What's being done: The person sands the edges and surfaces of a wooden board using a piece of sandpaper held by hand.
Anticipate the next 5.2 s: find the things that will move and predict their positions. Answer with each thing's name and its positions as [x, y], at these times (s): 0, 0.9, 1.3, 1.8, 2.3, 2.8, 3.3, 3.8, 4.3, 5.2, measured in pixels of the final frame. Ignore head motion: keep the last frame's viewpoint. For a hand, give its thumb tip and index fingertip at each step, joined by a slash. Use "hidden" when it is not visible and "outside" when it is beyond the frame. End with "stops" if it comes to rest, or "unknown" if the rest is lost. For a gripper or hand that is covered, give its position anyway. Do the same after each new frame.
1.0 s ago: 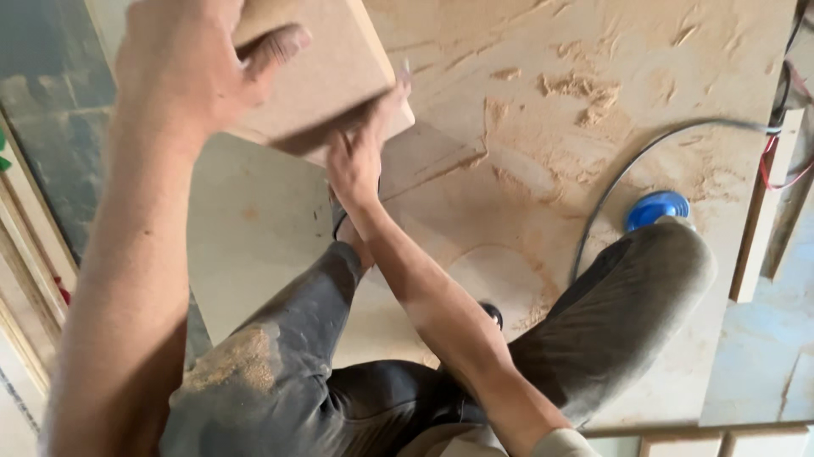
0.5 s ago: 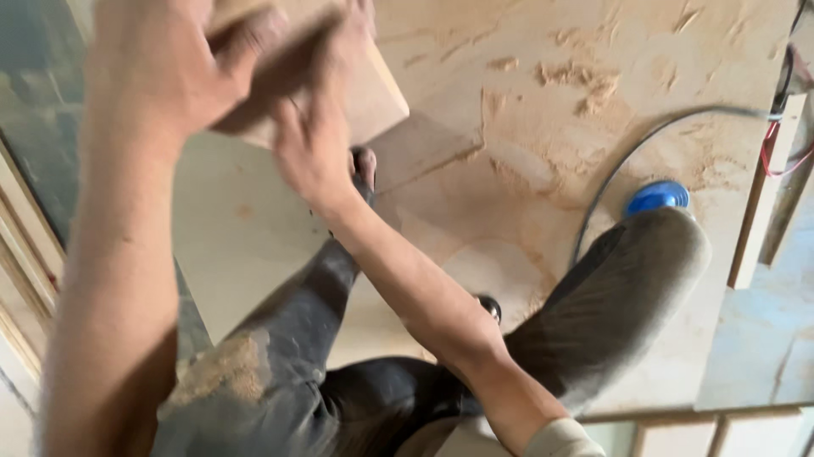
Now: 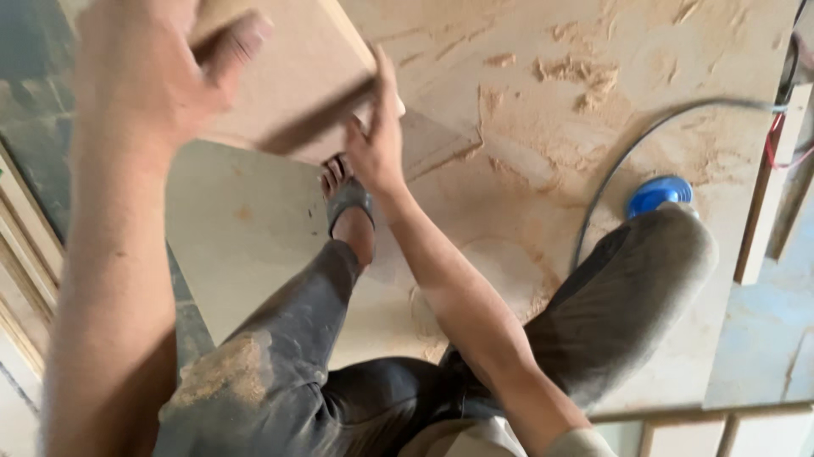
light brown wooden board: [293, 61] [295, 59] [230, 22] [279, 59] [280, 17] [266, 62] [281, 63] [325, 19] [290, 23] [263, 11]
dark piece of sandpaper: [379, 79] [411, 91] [487, 31] outside [148, 49] outside outside [138, 56] [120, 30] outside
right hand: [349, 112]/[377, 37] [415, 103]/[413, 75] [497, 48]/[500, 18] outside [205, 83]/[108, 38] [281, 6]/outside outside [176, 69]/[127, 65] [211, 68]/[104, 25] outside

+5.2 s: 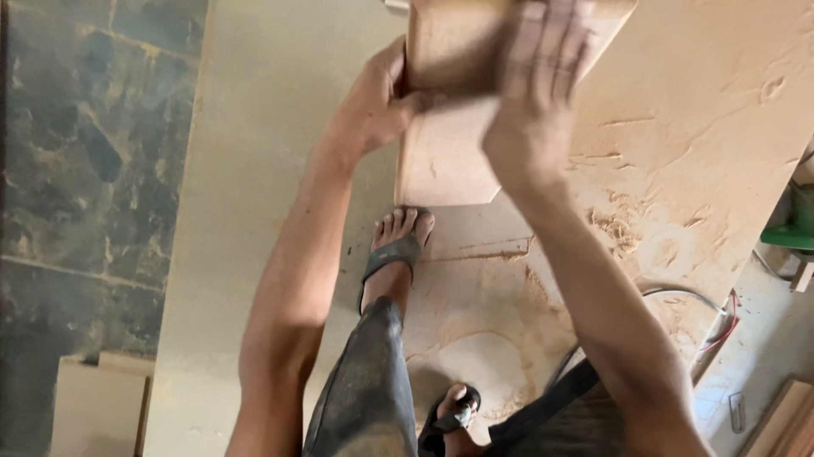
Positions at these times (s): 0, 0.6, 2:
light brown wooden board: [471, 89] [472, 107] [487, 135]
dark piece of sandpaper: [541, 32] [547, 12] [624, 101]
left hand: [437, 106]/[433, 61] [437, 108]/[435, 67] [424, 115]/[412, 91]
right hand: [517, 92]/[499, 21] [543, 92]/[520, 6] [567, 152]/[630, 80]

